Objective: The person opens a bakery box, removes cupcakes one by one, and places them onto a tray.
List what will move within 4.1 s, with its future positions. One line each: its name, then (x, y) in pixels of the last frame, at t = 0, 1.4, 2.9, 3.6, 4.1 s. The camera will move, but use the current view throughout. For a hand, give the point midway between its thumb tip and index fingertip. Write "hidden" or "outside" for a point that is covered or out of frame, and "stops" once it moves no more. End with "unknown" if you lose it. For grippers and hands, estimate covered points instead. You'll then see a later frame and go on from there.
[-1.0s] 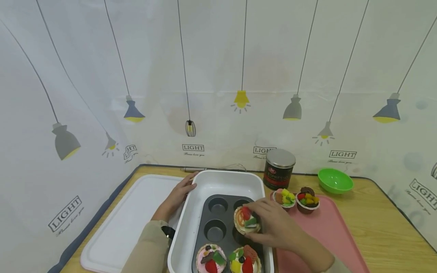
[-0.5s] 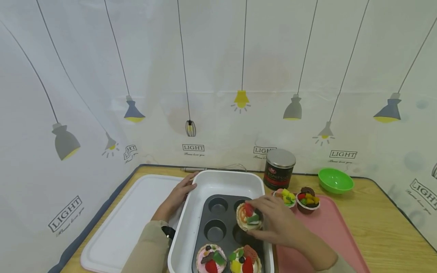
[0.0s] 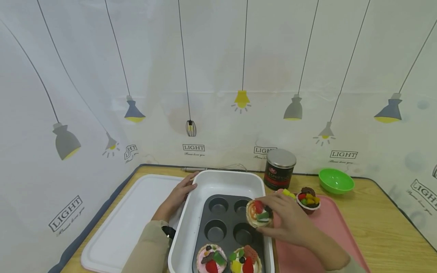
cream cupcake with strawberry and green topping: (259, 214) (288, 216) (289, 220) stops
right hand: (255, 212) (284, 212) stops

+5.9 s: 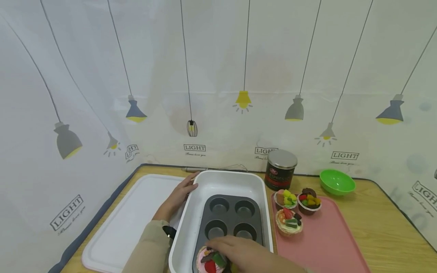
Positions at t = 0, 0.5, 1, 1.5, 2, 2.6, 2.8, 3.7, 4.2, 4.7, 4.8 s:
pink frosted cupcake: (211, 260) (211, 261) (211, 261) (211, 262) (212, 262) (213, 261) (212, 260) (212, 258) (225, 242) (248, 228) (255, 227)
right hand: (212, 255) (212, 256) (212, 257) (213, 254) (212, 254) (213, 256) (214, 256) (216, 252) (225, 237) (248, 224) (253, 223)

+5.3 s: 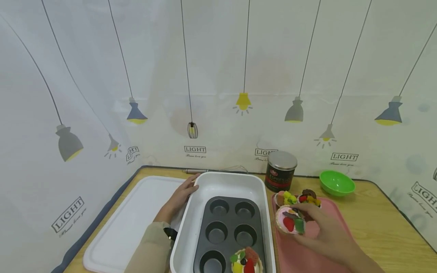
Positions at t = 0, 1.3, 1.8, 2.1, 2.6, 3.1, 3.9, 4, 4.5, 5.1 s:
pink frosted cupcake: (290, 221) (317, 223) stops
right hand: (289, 217) (313, 217) (312, 218) (314, 218) (276, 228) (241, 257) stops

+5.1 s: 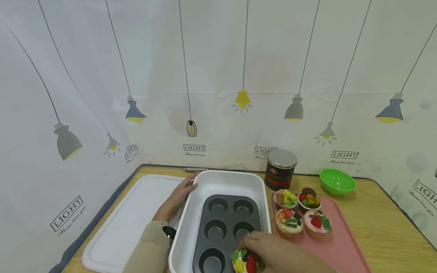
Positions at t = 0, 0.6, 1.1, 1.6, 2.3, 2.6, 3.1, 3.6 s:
cupcake with yellow fruit, strawberry and leaves: (245, 262) (246, 260) (247, 257) (252, 247) (265, 236) (275, 235) (295, 240) hidden
right hand: (241, 258) (241, 256) (242, 253) (249, 242) (262, 230) (271, 230) (287, 235) unknown

